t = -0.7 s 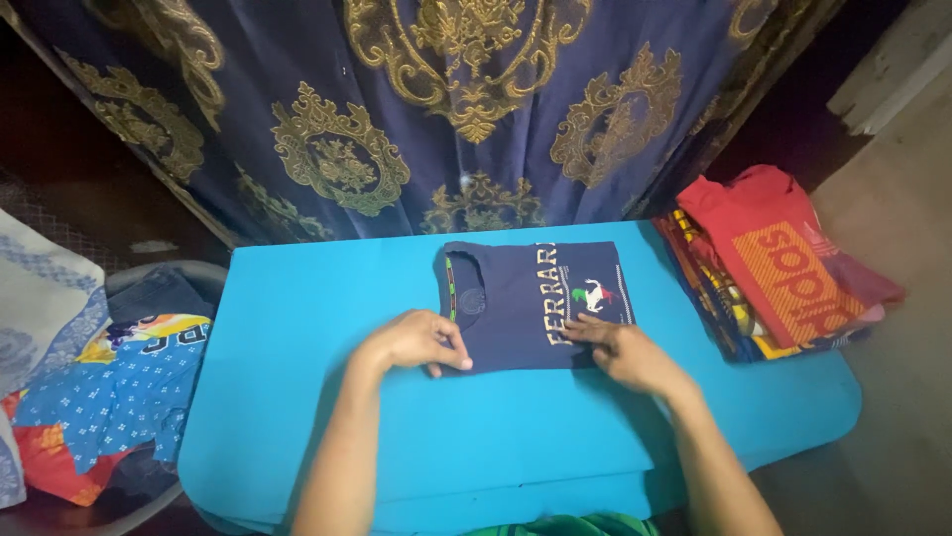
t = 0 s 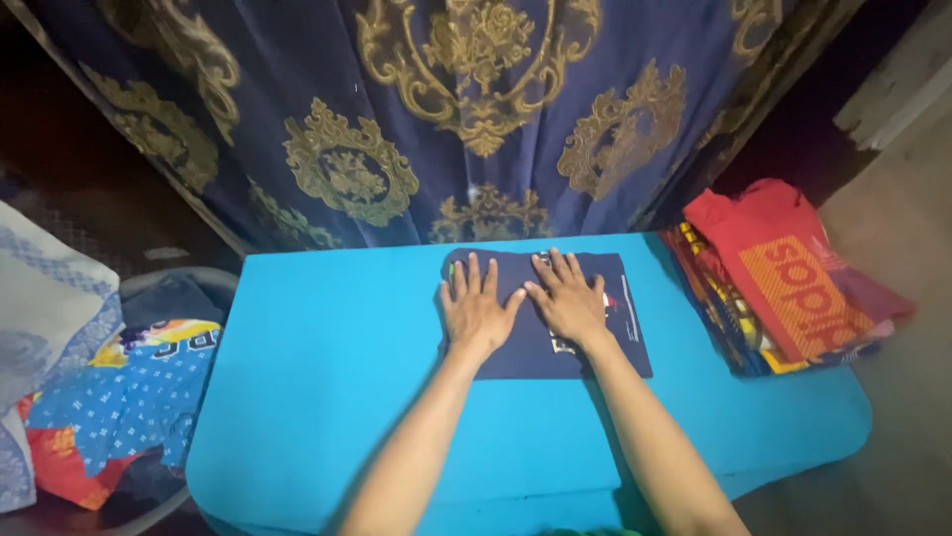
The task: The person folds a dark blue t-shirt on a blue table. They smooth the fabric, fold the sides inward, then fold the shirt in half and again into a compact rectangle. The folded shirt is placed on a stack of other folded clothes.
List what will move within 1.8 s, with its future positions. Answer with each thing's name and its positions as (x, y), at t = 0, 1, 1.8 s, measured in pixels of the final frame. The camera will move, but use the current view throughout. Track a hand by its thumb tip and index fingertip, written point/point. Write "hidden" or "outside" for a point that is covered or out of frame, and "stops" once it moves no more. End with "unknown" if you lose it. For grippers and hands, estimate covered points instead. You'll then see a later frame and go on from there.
dark blue Ferrari t-shirt: (544, 314) (554, 316) (799, 257)
left hand: (522, 290)/(491, 265) (503, 297)/(480, 281) (752, 174)/(763, 134)
right hand: (526, 283)/(533, 263) (605, 296)/(593, 270) (902, 312)/(922, 277)

